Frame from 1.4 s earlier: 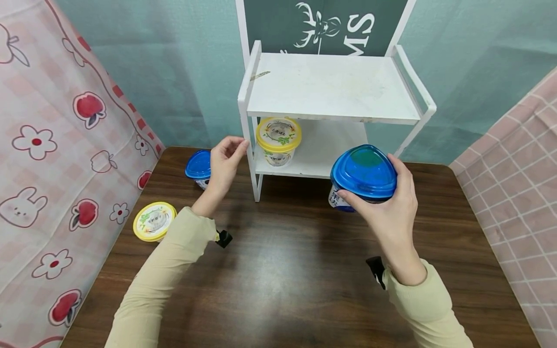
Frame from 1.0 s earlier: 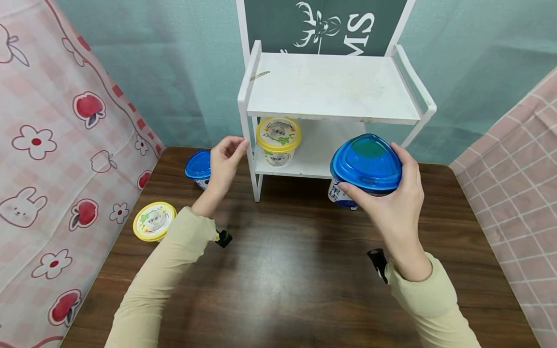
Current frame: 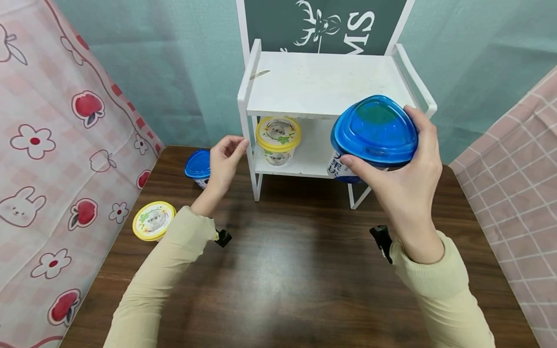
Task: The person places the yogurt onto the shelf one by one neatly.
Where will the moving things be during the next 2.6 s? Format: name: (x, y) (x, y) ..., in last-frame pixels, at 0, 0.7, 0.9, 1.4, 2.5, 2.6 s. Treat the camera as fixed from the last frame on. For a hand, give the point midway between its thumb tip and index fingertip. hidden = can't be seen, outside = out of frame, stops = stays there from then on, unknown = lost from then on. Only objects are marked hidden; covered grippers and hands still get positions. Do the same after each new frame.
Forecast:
blue-lidded blackberry yogurt cup: (371, 140) (368, 113) (365, 106) (357, 84) (324, 51) (322, 48)
right hand: (383, 128) (382, 99) (379, 91) (371, 65) (336, 18) (333, 16)

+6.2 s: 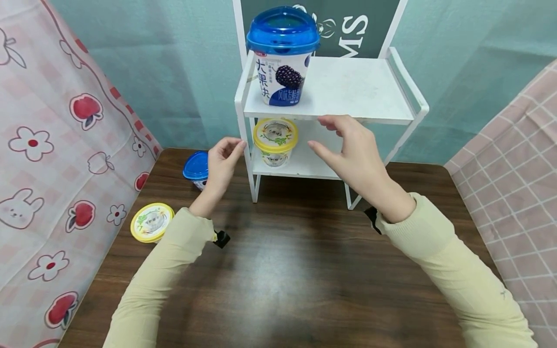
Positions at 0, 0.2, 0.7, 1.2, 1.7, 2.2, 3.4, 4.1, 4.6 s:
right hand: (321, 130) (324, 138) (334, 156) (344, 168) (359, 173) (376, 173) (415, 150) (412, 143) (409, 143)

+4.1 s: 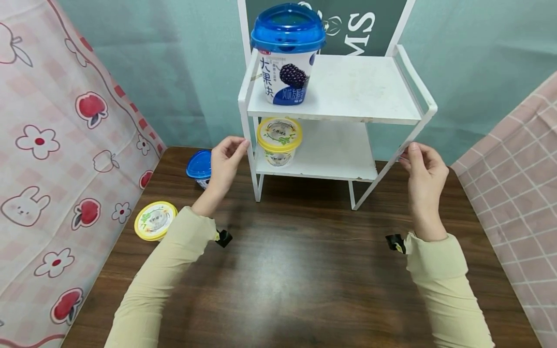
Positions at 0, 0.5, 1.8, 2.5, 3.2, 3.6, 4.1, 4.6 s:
left hand: (251, 141) (251, 140) (224, 146) (205, 152) (203, 164) stops

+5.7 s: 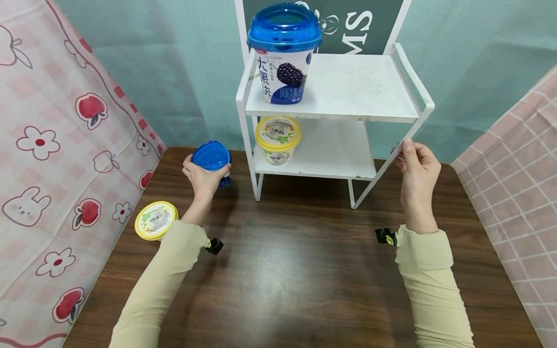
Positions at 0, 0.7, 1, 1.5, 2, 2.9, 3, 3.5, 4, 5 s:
blue-lidded blackberry yogurt cup: (212, 162) (214, 162) (213, 164) (215, 167) (217, 170) (233, 173) (236, 174) (250, 172) (265, 170) (296, 158)

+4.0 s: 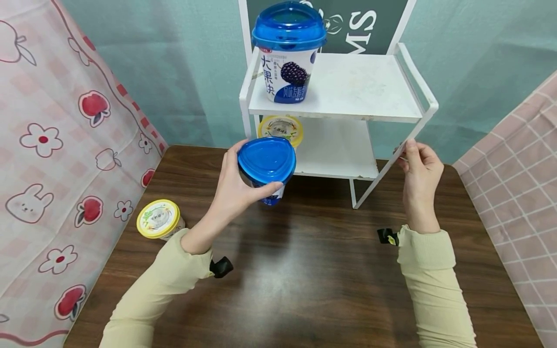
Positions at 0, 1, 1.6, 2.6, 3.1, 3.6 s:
blue-lidded blackberry yogurt cup: (267, 169) (299, 157) (323, 143) (350, 117) (366, 92) hidden
left hand: (267, 160) (302, 146) (325, 130) (350, 98) (366, 72) unknown

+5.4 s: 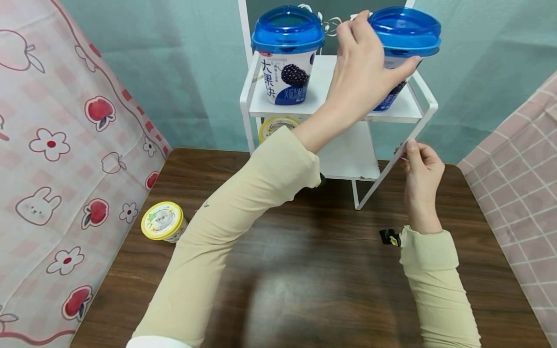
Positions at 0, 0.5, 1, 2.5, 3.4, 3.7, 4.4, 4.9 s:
left hand: (400, 30) (392, 35) (400, 108) (337, 208) (297, 212) (290, 210) (270, 206) (258, 202)

